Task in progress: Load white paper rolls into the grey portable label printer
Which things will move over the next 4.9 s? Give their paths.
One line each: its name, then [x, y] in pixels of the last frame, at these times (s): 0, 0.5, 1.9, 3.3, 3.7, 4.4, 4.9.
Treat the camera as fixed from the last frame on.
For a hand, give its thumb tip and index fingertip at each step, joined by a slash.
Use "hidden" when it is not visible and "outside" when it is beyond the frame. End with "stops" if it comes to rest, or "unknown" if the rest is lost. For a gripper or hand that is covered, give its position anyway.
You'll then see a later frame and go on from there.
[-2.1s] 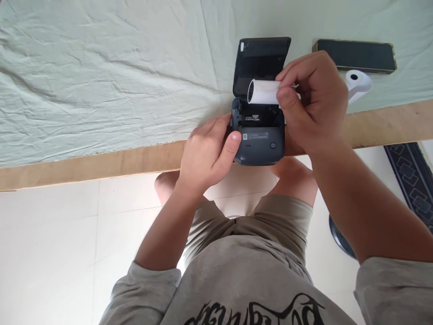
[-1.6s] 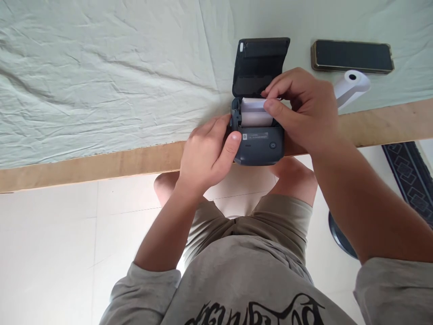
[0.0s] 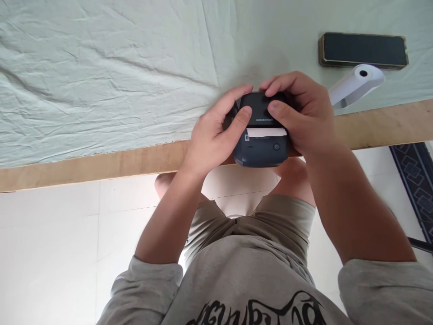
white paper roll with wide black core: hidden hidden hidden hidden [327, 93] [308, 99] [308, 99]
white paper roll with narrow core: [354, 85] [354, 85] [354, 85] [354, 85] [354, 85] [358, 80] [377, 65]
left hand: [245, 104]/[260, 95] [247, 108]/[257, 95] [257, 147]/[235, 113] [255, 146]/[240, 111] [255, 146]/[238, 111] [253, 119]/[242, 101] [255, 119]/[241, 102]
right hand: [265, 107]/[260, 100] [264, 107]/[257, 98] [262, 119]/[275, 90] unknown

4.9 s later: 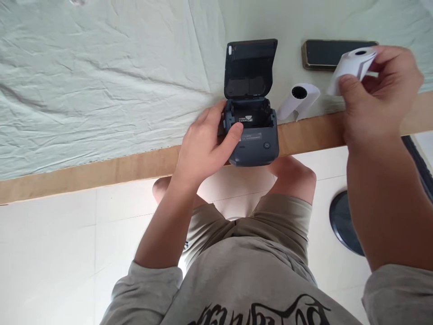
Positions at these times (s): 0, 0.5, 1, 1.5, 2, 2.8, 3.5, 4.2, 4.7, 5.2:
white paper roll with narrow core: [352, 69] [257, 100] [245, 124] [253, 126] hidden hidden hidden hidden [250, 121] [337, 38]
left hand: [244, 121]/[232, 106] [240, 124]/[236, 107] [246, 123]/[235, 106] [242, 136]/[234, 103] [238, 139]/[226, 89] [235, 116]/[235, 108] [258, 172]/[232, 119] [243, 144]/[225, 117] stops
right hand: [332, 87]/[349, 62] [257, 109]/[253, 93] [259, 129]/[253, 135] [264, 107]/[264, 62] [279, 100]/[310, 127] [256, 112]/[287, 131] [274, 112]/[287, 134] [266, 115]/[299, 119] [261, 118]/[255, 109] [317, 76]/[302, 15]

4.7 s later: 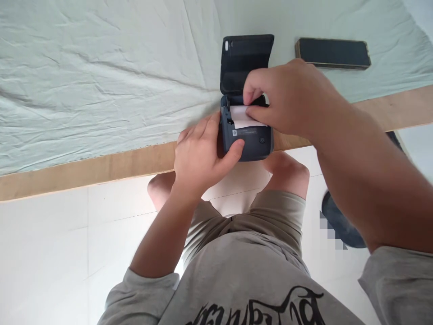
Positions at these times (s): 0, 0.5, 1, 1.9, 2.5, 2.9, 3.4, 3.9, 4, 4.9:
white paper roll with wide black core: [293, 87] [293, 87] [293, 87] [285, 81] [247, 100] [247, 117] [248, 121] hidden hidden hidden
white paper roll with narrow core: [246, 116] [323, 35] [339, 85] [330, 84] stops
left hand: [240, 139]/[221, 114] [241, 140]/[223, 116] [241, 140]/[223, 114] [243, 140]/[222, 114] [243, 140]/[221, 114] [240, 134]/[226, 118] [246, 126]/[232, 105] [244, 137]/[224, 96] [242, 135]/[227, 92] [229, 108]/[231, 100]
right hand: [256, 113]/[251, 105] [309, 71]/[294, 11] [304, 99]/[331, 76] [278, 108]/[301, 52] [253, 104]/[250, 100] [258, 124]/[255, 129] [263, 117]/[260, 101] [279, 78]/[273, 46] [269, 85]/[260, 68] [250, 102]/[240, 91]

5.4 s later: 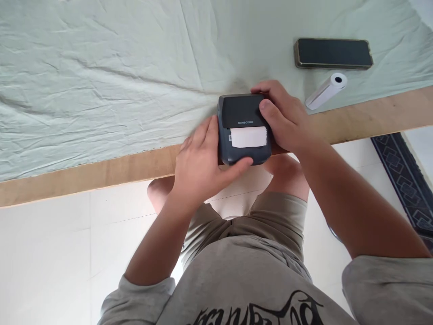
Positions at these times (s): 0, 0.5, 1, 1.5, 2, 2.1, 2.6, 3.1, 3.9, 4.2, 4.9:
white paper roll with wide black core: hidden hidden [249, 121] [249, 121] [249, 121] [247, 121] [247, 109] [301, 95] [284, 97] stops
white paper roll with narrow core: [327, 91] [327, 91] [327, 91] [327, 91] [327, 91] [327, 91] [327, 91] [327, 91] [330, 92] [326, 91] [241, 109]
left hand: [246, 150]/[226, 115] [249, 168]/[228, 124] [233, 140]/[223, 117] [231, 140]/[223, 120] [231, 138]/[219, 120] [231, 138]/[219, 119] [219, 136]/[219, 117] [223, 136]/[221, 118] [224, 136]/[222, 118] [223, 136]/[221, 118] [231, 138]/[222, 119]
right hand: [259, 103]/[248, 97] [261, 103]/[253, 80] [249, 127]/[249, 91] [250, 107]/[251, 87] [253, 96]/[274, 96] [251, 108]/[263, 107] [255, 113]/[245, 92] [272, 101]/[288, 108] [311, 103]/[323, 78] [309, 105]/[336, 64] [254, 107]/[248, 107]

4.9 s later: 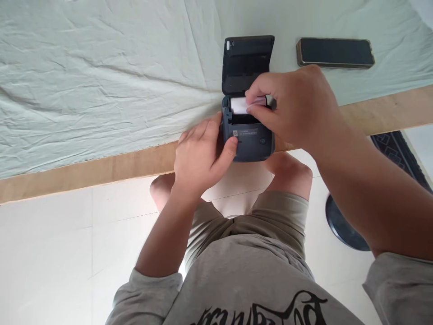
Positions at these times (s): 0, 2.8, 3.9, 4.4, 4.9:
left hand: [235, 134]/[225, 116] [233, 110]/[233, 72] unknown
right hand: [257, 103]/[251, 104] [250, 111]/[289, 125] [253, 113]/[280, 127] [250, 105]/[276, 132] [252, 101]/[275, 128]

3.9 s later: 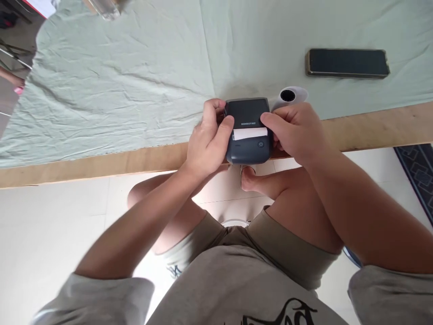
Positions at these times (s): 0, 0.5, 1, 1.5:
right hand: [254, 119]/[281, 134] [251, 112]/[276, 138] [254, 109]/[275, 135] [260, 130]/[284, 148]

